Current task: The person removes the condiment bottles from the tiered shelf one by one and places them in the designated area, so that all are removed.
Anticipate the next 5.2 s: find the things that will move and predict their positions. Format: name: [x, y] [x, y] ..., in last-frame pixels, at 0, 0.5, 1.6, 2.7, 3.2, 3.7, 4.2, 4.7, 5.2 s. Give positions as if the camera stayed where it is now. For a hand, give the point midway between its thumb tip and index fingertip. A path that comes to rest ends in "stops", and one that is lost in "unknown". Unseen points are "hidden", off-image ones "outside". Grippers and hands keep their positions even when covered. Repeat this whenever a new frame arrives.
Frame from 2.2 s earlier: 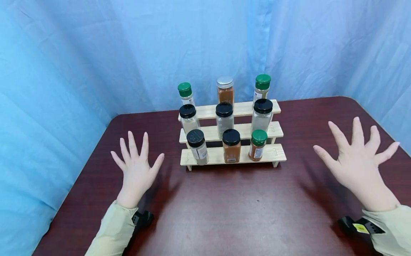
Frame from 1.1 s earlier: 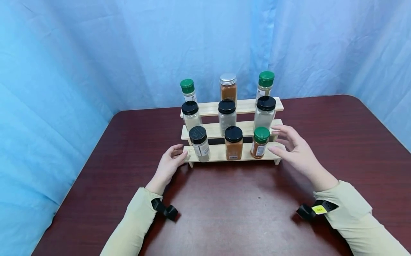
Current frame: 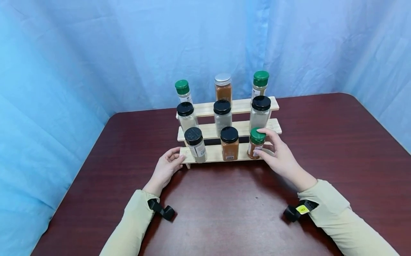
small green-capped bottle of red spice: [256, 144] [259, 143] [298, 121] [300, 112] [293, 113] [290, 116] stops
right hand: [258, 139] [262, 137] [305, 115] [303, 106] [297, 108] [294, 112] [293, 113] [296, 107] [305, 108]

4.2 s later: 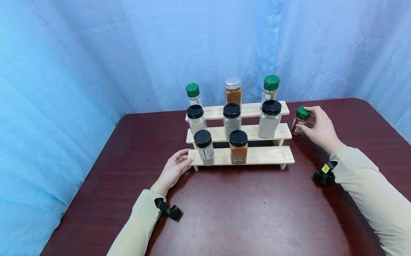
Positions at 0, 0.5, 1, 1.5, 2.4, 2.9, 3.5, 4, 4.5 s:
right hand: [304, 117] [306, 111] [316, 112] [309, 126] [253, 145] [243, 147] stops

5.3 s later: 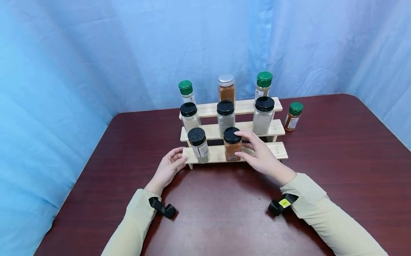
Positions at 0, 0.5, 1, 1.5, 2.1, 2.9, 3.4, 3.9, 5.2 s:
black-lidded square jar of orange spice: [233, 144] [234, 147] [251, 155] [276, 154] [301, 153] [326, 132] [325, 125] [321, 121] [314, 116]
right hand: [238, 142] [240, 144] [257, 152] [283, 152] [311, 148] [334, 125] [332, 119] [329, 118] [325, 113]

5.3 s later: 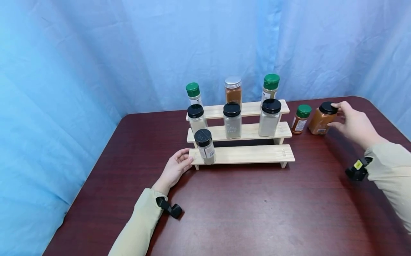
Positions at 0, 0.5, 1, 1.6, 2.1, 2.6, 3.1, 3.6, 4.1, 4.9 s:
right hand: [333, 115] [332, 115] [339, 118] [319, 132] [288, 142] [256, 148] [233, 152] [216, 152] [210, 151] [211, 146]

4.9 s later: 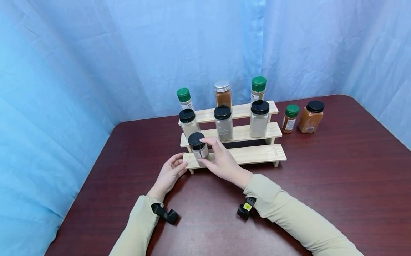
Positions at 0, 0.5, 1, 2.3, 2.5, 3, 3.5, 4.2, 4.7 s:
black-capped round shaker of grey spice: [199, 150] [199, 151] [202, 156] [217, 162] [221, 163] [241, 162] [266, 155] [301, 151] [331, 137]
right hand: [204, 149] [203, 149] [206, 154] [222, 162] [227, 163] [246, 161] [273, 153] [308, 147] [337, 132]

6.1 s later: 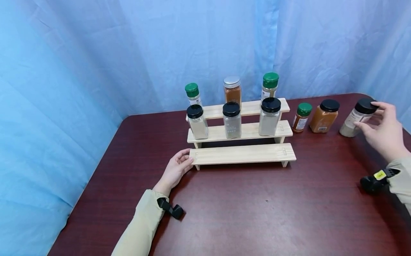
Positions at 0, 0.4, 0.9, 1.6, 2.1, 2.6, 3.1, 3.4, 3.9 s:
black-capped round shaker of grey spice: [358, 118] [355, 116] [351, 113] stops
right hand: [369, 111] [363, 110] [359, 107] [364, 102] [381, 96] [354, 102] [312, 114] [297, 116] [281, 115]

